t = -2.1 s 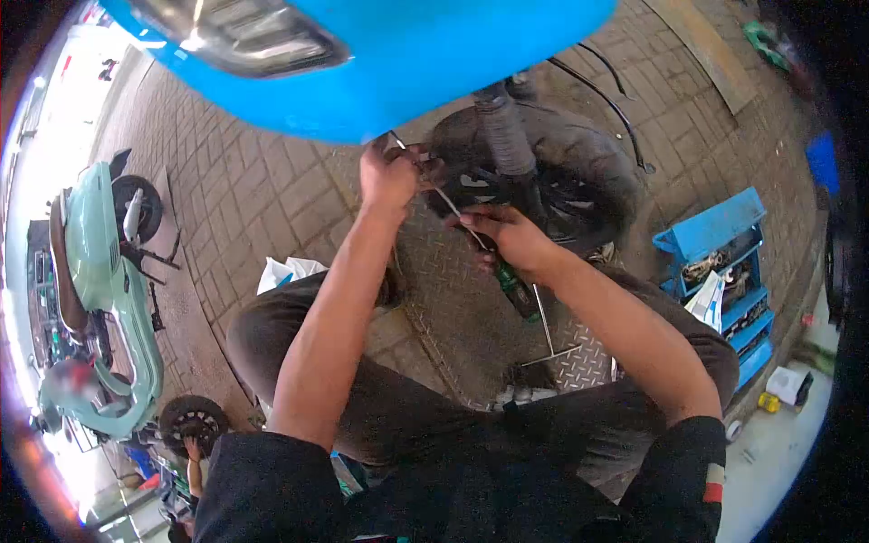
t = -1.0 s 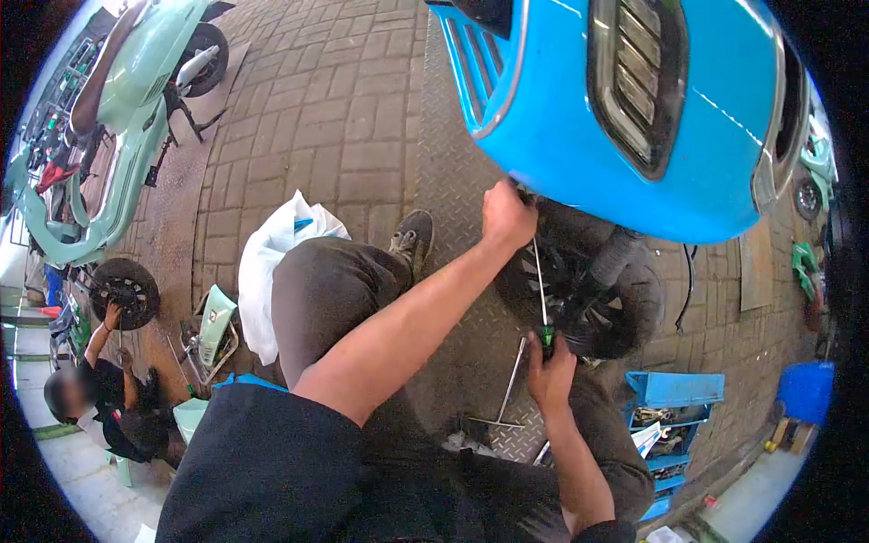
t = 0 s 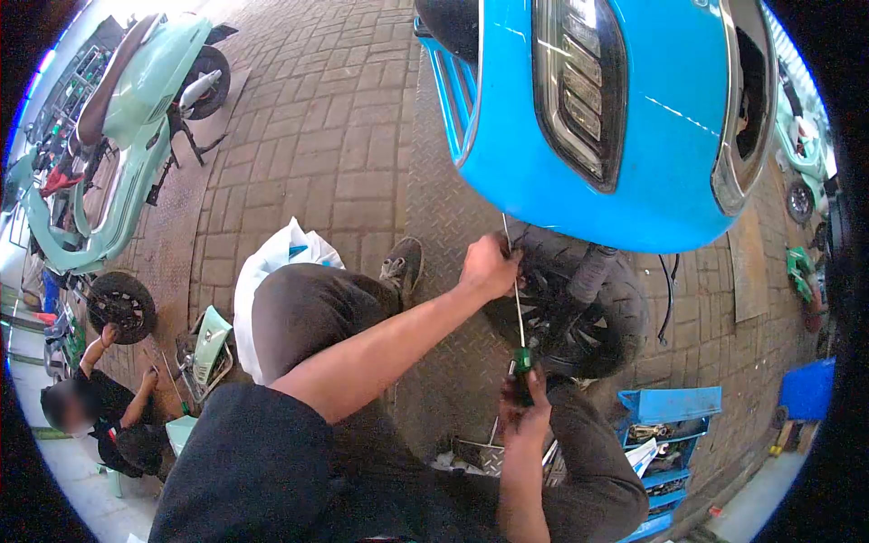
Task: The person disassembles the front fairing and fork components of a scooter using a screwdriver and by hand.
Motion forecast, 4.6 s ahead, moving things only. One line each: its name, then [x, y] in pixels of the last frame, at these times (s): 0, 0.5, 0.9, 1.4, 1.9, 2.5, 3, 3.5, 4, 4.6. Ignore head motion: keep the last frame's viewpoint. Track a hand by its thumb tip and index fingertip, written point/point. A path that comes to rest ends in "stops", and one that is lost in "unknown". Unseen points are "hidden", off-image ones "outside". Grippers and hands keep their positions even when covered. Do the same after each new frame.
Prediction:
long green-handled screwdriver: [520, 323] [513, 315] [507, 313] [516, 315] [520, 307] [522, 303] [515, 299] [509, 299] stops
left hand: [519, 255]/[509, 254] [518, 263]/[504, 268] [515, 261]/[506, 266] [517, 255]/[505, 260] [518, 254]/[507, 254] [521, 259]/[509, 259] [512, 251]/[498, 253] [505, 248]/[502, 245] [502, 235]/[501, 225] [493, 225]/[492, 211]
right hand: [528, 376]/[530, 367] [520, 335]/[519, 337] [511, 326]/[520, 324] [508, 314]/[527, 314] [518, 311]/[529, 311] [525, 315]/[541, 304] [514, 325]/[529, 317] [510, 322]/[519, 320] [511, 322]/[524, 316] [504, 312]/[509, 305]

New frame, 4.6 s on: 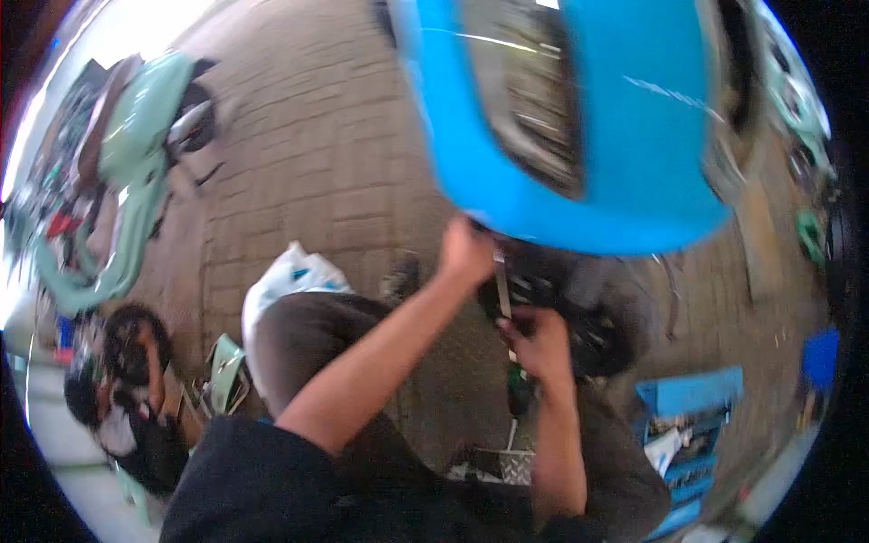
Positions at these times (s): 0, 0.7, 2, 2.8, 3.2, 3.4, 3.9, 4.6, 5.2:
long green-handled screwdriver: [506, 315] [505, 299] [410, 313] stops
black scooter front wheel: [573, 312] [573, 312] [573, 312] [573, 312] [573, 312] [573, 312] [573, 312] [573, 312] [590, 336]
left hand: [487, 233]/[486, 219] [485, 212]/[489, 203] [451, 230]/[451, 224] [454, 237]/[448, 236] [448, 234]/[445, 227] [451, 234]/[450, 223] [491, 274]/[484, 271] [651, 419]/[650, 385] [655, 354]/[625, 323]
right hand: [505, 322]/[511, 314] [506, 329]/[513, 317] [490, 189]/[503, 182] [499, 177]/[497, 164] [503, 185]/[488, 178] [485, 177]/[475, 175] [500, 189]/[487, 184] [689, 534]/[672, 530] [568, 487]/[571, 489]

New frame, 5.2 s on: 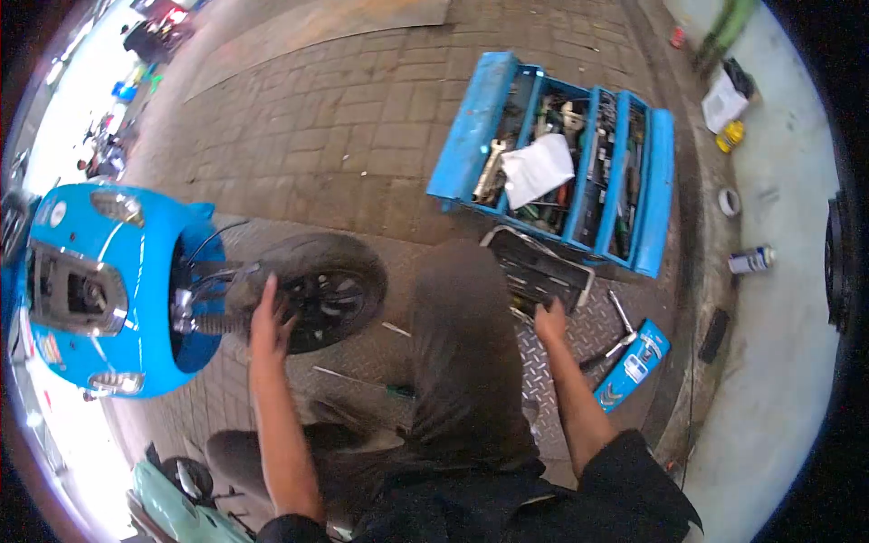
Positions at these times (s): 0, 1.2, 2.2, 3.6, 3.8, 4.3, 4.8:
long green-handled screwdriver: [369, 381] hidden [419, 283] [318, 309] [315, 311] [311, 260] [323, 286]
black scooter front wheel: [312, 292] [314, 351] [288, 358] [296, 357] stops
left hand: [265, 282]/[276, 279] [282, 382]/[280, 360] [276, 386]/[278, 382] unknown
right hand: [538, 304]/[553, 296] [377, 398]/[387, 393] [366, 330]/[361, 305] [276, 313]/[277, 303] [272, 314]/[274, 307] [240, 293]/[231, 268] [262, 315]/[275, 293]

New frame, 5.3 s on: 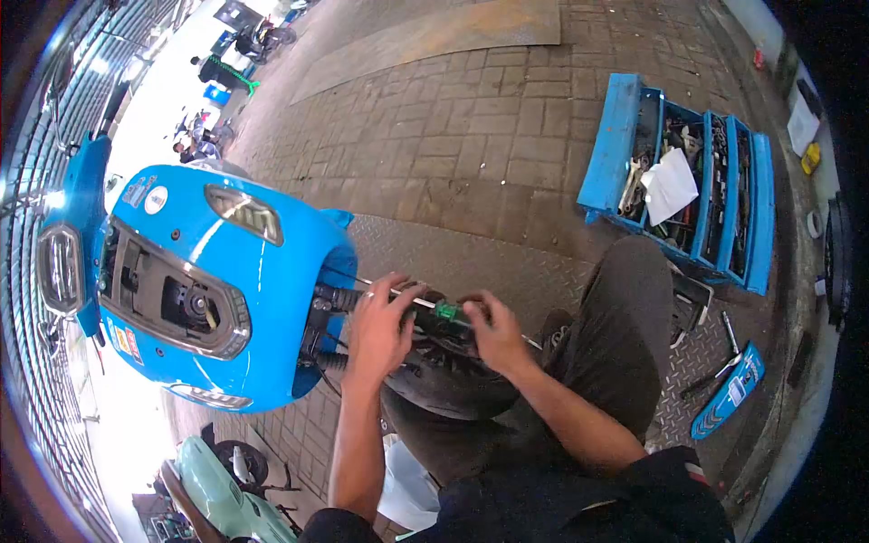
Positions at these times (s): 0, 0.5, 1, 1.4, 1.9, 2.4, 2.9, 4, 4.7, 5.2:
long green-handled screwdriver: [426, 304] [428, 292] [433, 288] [428, 284] [430, 284] [429, 285] [434, 288] [434, 288] [446, 287] [445, 285]
left hand: [410, 313]/[413, 290] [414, 299]/[419, 288] [413, 291]/[415, 279] [412, 285]/[414, 274] [418, 285]/[420, 274] [413, 286]/[416, 280] [420, 294]/[423, 285] [424, 288]/[423, 279] [422, 308]/[437, 282] [422, 308]/[436, 279]
right hand: [458, 320]/[467, 299] [463, 309]/[470, 277] [469, 301]/[476, 293] [481, 284]/[484, 289] [478, 287]/[489, 275] [478, 284]/[483, 277] [468, 298]/[472, 283] [471, 303]/[473, 284] [476, 296]/[480, 288] [474, 295]/[478, 288]

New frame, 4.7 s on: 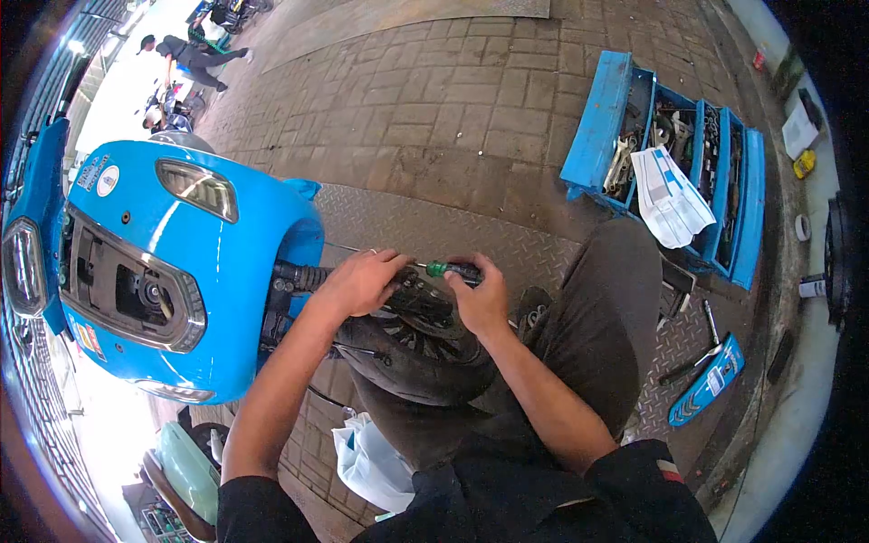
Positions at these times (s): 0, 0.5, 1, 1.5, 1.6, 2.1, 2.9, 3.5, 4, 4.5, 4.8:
left hand: [392, 287]/[408, 259] [392, 287]/[408, 256] [393, 262]/[397, 259] [391, 261]/[398, 259] [391, 261]/[397, 259] [391, 260]/[393, 260] [386, 263]/[386, 265] [388, 261]/[387, 262] [386, 253]/[384, 253] [382, 253]/[382, 253] [379, 256]/[379, 255]
right hand: [451, 275]/[456, 266] [448, 273]/[453, 266] [450, 270]/[454, 263] [449, 269]/[453, 263] [450, 269]/[453, 264] [450, 267]/[454, 262] [439, 274]/[443, 277] [425, 287]/[446, 281] [449, 267]/[459, 261] [446, 261]/[458, 246] [445, 267]/[454, 255]

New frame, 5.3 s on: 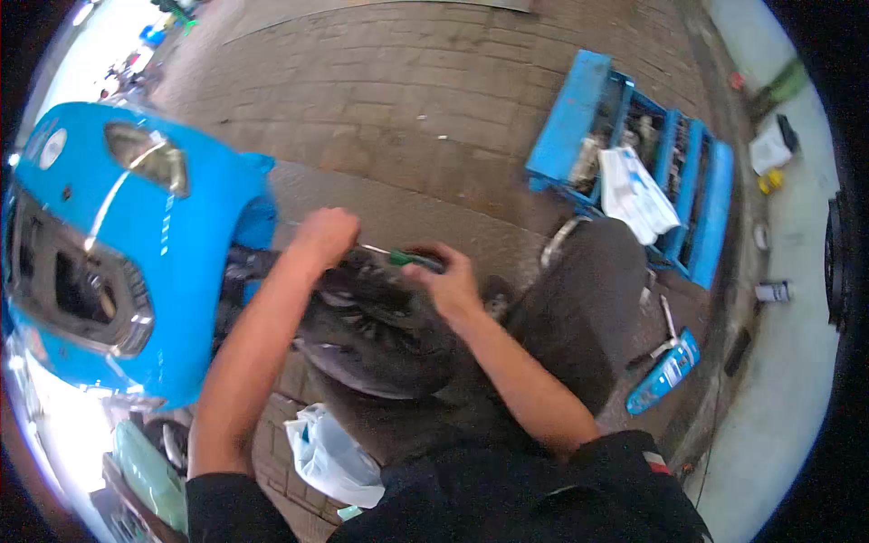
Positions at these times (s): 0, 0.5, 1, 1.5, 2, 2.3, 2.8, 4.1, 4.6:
long green-handled screwdriver: [375, 250] [376, 244] [391, 247] [392, 238] [381, 236] [378, 236] [379, 232] [380, 233] [390, 225]
left hand: [340, 238]/[339, 239] [341, 245]/[345, 239] [358, 249]/[372, 244] [356, 242]/[366, 235] [353, 243]/[360, 236] [347, 240]/[353, 233] [352, 240]/[351, 239] [359, 238]/[358, 237] [372, 229]/[376, 222]
right hand: [409, 258]/[413, 253] [422, 241]/[424, 238] [423, 244]/[434, 227] [419, 234]/[444, 221] [420, 227]/[434, 208] [416, 238]/[429, 221] [413, 240]/[422, 215] [413, 242]/[420, 228] [464, 197]/[450, 200]

